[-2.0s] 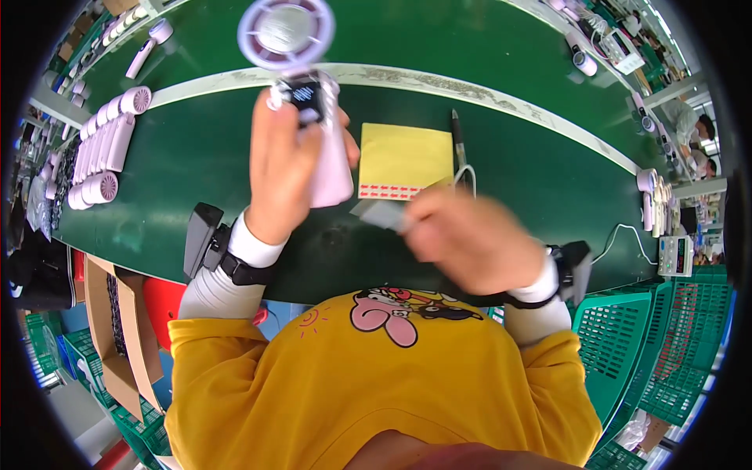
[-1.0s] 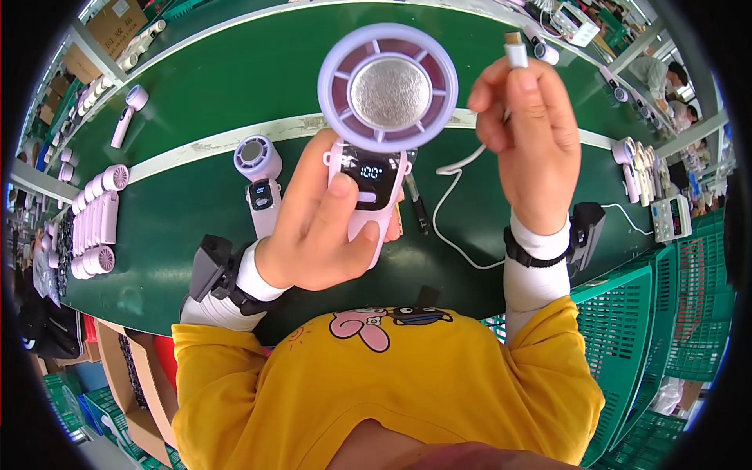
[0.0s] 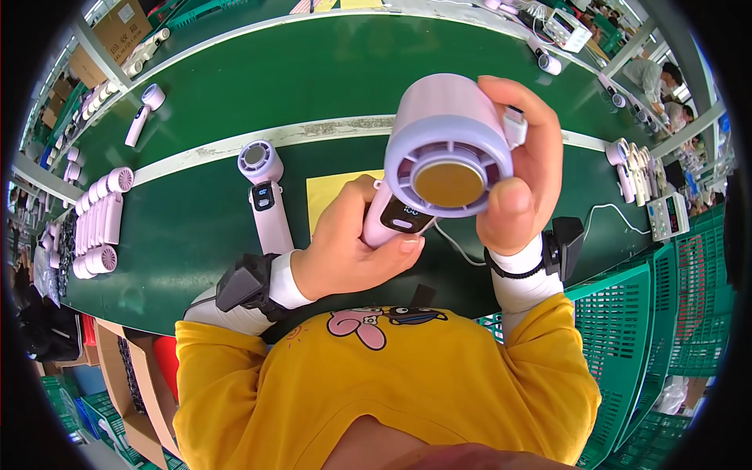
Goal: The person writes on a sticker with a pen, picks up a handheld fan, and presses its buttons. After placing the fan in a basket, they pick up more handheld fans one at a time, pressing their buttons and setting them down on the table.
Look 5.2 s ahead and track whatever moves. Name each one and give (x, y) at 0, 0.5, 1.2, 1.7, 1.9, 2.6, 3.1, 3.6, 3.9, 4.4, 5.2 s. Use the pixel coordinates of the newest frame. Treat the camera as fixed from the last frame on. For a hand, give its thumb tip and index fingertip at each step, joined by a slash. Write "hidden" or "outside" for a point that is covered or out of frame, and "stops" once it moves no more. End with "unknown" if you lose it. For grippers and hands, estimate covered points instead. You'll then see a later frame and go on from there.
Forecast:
lilac handheld fan: (423, 182) (400, 205) hidden hidden hidden (396, 198) (397, 166) (25, 227) hidden (254, 75) (256, 78)
lilac handheld fan: (264, 197) (264, 197) (264, 197) (264, 197) (264, 197) (264, 197) (264, 197) (264, 197) (264, 197) (264, 197) (324, 189)
white USB charging cable: (444, 233) (438, 92) (505, 203) (484, 218) (467, 218) (424, 254) (438, 242) (477, 212) (464, 218) (442, 193) (416, 197)
left hand: (418, 241)/(395, 197) (406, 241)/(397, 185) outside/(149, 440) outside/(133, 453) outside (342, 246)/(388, 126) (367, 231)/(346, 113) (120, 346)/(97, 204) unknown
right hand: (496, 181)/(490, 81) (474, 129)/(413, 104) (541, 173)/(527, 116) (542, 170)/(517, 142) (510, 143)/(486, 132) (444, 252)/(447, 262) (423, 203)/(424, 221) (544, 160)/(527, 166) (526, 165)/(510, 169) (589, 170)/(556, 157) (443, 122)/(396, 108)

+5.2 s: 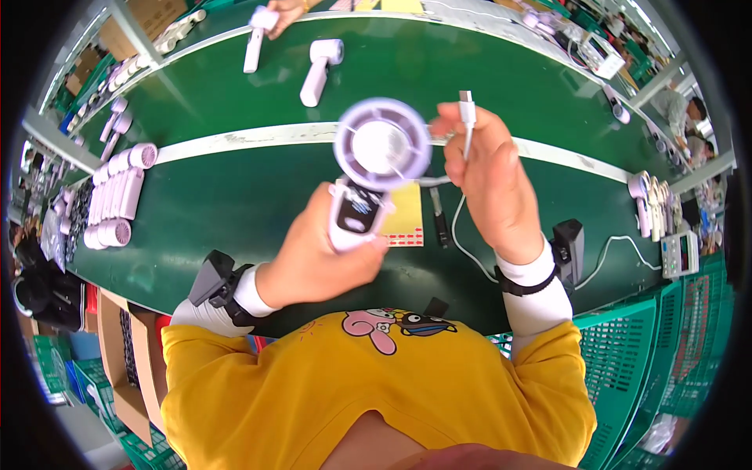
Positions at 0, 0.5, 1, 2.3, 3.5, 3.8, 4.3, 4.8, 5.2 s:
lilac handheld fan: (368, 188) (421, 227) (455, 216) (394, 201) (261, 142) (64, 298) (339, 58) (316, 71) (316, 71)
white USB charging cable: (458, 209) (467, 153) (482, 252) (436, 225) (453, 239) (483, 211) (465, 203) (479, 203) (489, 214)
left hand: (381, 238)/(363, 207) (438, 242)/(428, 199) (429, 271)/(454, 226) (382, 197)/(417, 180) (330, 214)/(326, 112) outside/(90, 408) (328, 80)/(316, 66) (261, 107)/(251, 96) (241, 112)/(231, 107)
right hand: (494, 145)/(449, 122) (536, 186)/(428, 147) (576, 160)/(531, 113) (445, 239)/(432, 237) (443, 204)/(442, 207) (442, 198)/(443, 199) (432, 202)/(438, 206) (489, 104)/(481, 114) (482, 121)/(488, 132)

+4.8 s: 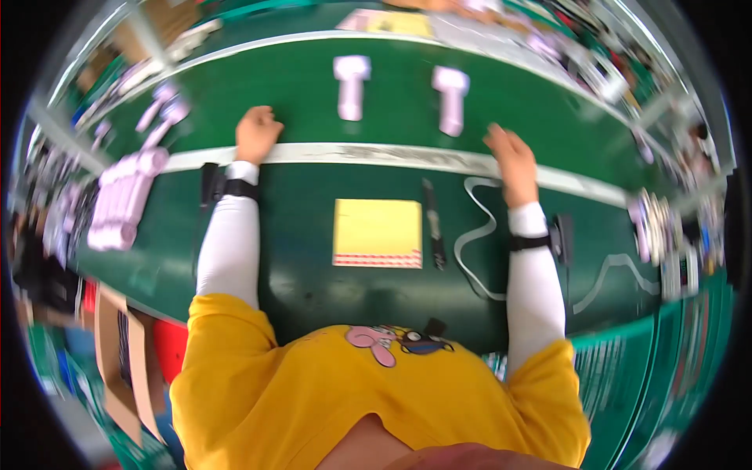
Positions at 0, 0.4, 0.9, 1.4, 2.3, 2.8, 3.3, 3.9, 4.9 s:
lilac handheld fan: (168, 121) (168, 121) (168, 121) (168, 121) (168, 121) (168, 121) (168, 121) (168, 121) (219, 83)
lilac handheld fan: (156, 106) (156, 106) (156, 106) (156, 106) (156, 106) (156, 106) (156, 106) (156, 106) (205, 82)
white USB charging cable: (482, 228) (491, 239) (489, 243) (489, 242) (487, 246) (489, 245) (489, 245) (487, 247) (497, 257)
left hand: (278, 122)/(269, 110) (259, 124)/(249, 119) (264, 126)/(263, 128) (266, 126)/(265, 129) (268, 124)/(270, 126) (272, 125)/(275, 126) (279, 124)/(283, 125) (284, 123)/(286, 125) (223, 90)/(208, 88)
right hand: (495, 132)/(488, 142) (488, 148)/(494, 159) (490, 148)/(494, 158) (490, 147)/(495, 159) (489, 149)/(493, 159) (489, 148)/(495, 161) (490, 147)/(496, 162) (493, 146)/(498, 159) (499, 152)/(502, 168)

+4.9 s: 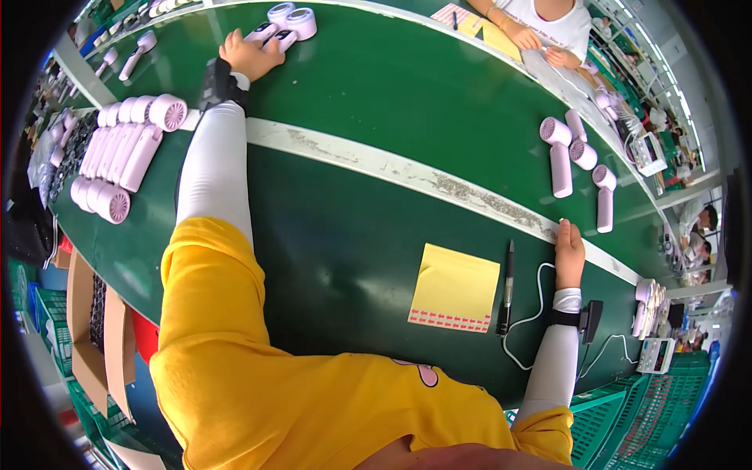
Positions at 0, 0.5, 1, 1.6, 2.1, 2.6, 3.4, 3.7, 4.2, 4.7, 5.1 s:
lilac handheld fan: (287, 35) (354, 67) (544, 341) (523, 322) (504, 327) (504, 326) (497, 329) (506, 331) (514, 342) (528, 346) (533, 360)
lilac handheld fan: (268, 28) (292, 40) (594, 366) (547, 303) (481, 339) (472, 336) (447, 311) (440, 289) (430, 287) (437, 295) (437, 295)
white USB charging cable: (531, 317) (530, 318) (507, 351) (528, 333) (513, 339) (512, 333) (511, 344) (513, 343) (507, 350) (518, 345) (520, 350)
left hand: (278, 43)/(257, 36) (312, 76)/(292, 77) (474, 329)/(464, 315) (423, 287)/(417, 225) (403, 302)/(408, 237) (416, 335)/(435, 272) (420, 340)/(436, 274) (422, 321)/(428, 271) (422, 302)/(419, 263) (459, 363)/(473, 348) (477, 378)/(478, 338)
right hand: (565, 221)/(559, 234) (579, 229)/(576, 245) (482, 344)/(483, 301) (502, 341)/(499, 296) (491, 346)/(483, 302) (490, 341)/(481, 298) (489, 349)/(479, 310) (491, 348)/(484, 306) (487, 351)/(489, 308) (496, 348)/(499, 306) (511, 356)/(513, 303)

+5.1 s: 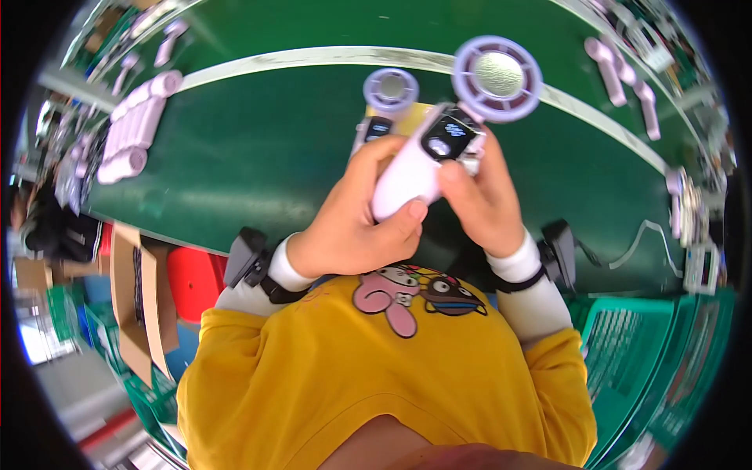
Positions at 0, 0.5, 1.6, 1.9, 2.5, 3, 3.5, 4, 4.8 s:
lilac handheld fan: (452, 132) (214, 124) (207, 139) (209, 146) (164, 129) (157, 122) (155, 123) (155, 120) (154, 127)
white USB charging cable: (472, 162) (418, 196) (420, 185) (419, 186) (417, 187) (418, 184) (419, 181) (417, 183) (435, 203)
left hand: (423, 201)/(405, 144) (212, 166)/(209, 155) (245, 119)/(239, 104) (210, 144)/(205, 137) (169, 122)/(153, 126) (165, 117)/(144, 120) (164, 120)/(144, 123) (161, 115)/(143, 120) (431, 156)/(410, 120)
right hand: (451, 159)/(444, 108) (456, 164)/(436, 156) (449, 176)/(437, 176) (447, 179)/(436, 175) (453, 174)/(440, 174) (456, 171)/(445, 175) (452, 175)/(442, 176) (450, 173)/(440, 177) (565, 203)/(510, 186)

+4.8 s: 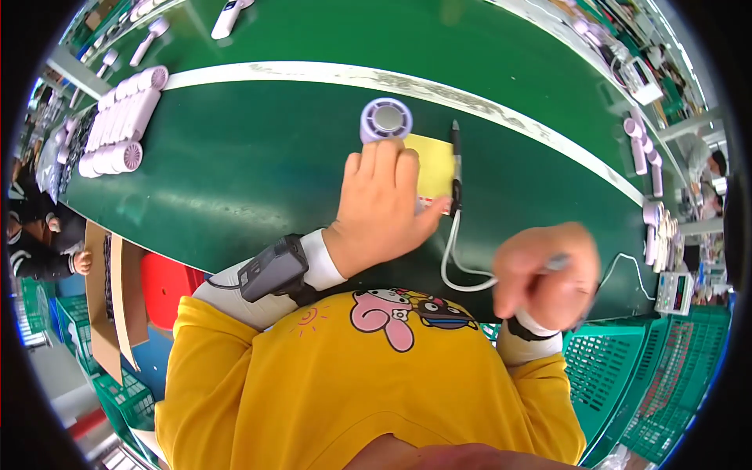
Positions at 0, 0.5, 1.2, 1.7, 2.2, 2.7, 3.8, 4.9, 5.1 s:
lilac handheld fan: (383, 162) (404, 162) (533, 165) (499, 213) (512, 193) (125, 460) (301, 78) (456, 208) (489, 214)
white USB charging cable: (448, 264) (512, 202) (560, 229) (581, 143) (551, 266) (525, 233) (511, 238) (508, 259) (518, 280)
left hand: (428, 195)/(413, 158) (413, 199)/(391, 170) (477, 209)/(469, 147) (472, 233)/(508, 180) (472, 258)/(498, 165) unknown
right hand: (567, 278)/(519, 253) (544, 108)/(512, 101) (636, 225)/(631, 114) (626, 171)/(520, 113) (633, 271)/(621, 116) (562, 141)/(543, 102) (534, 156)/(513, 136) (568, 177)/(514, 110) (605, 252)/(538, 106)

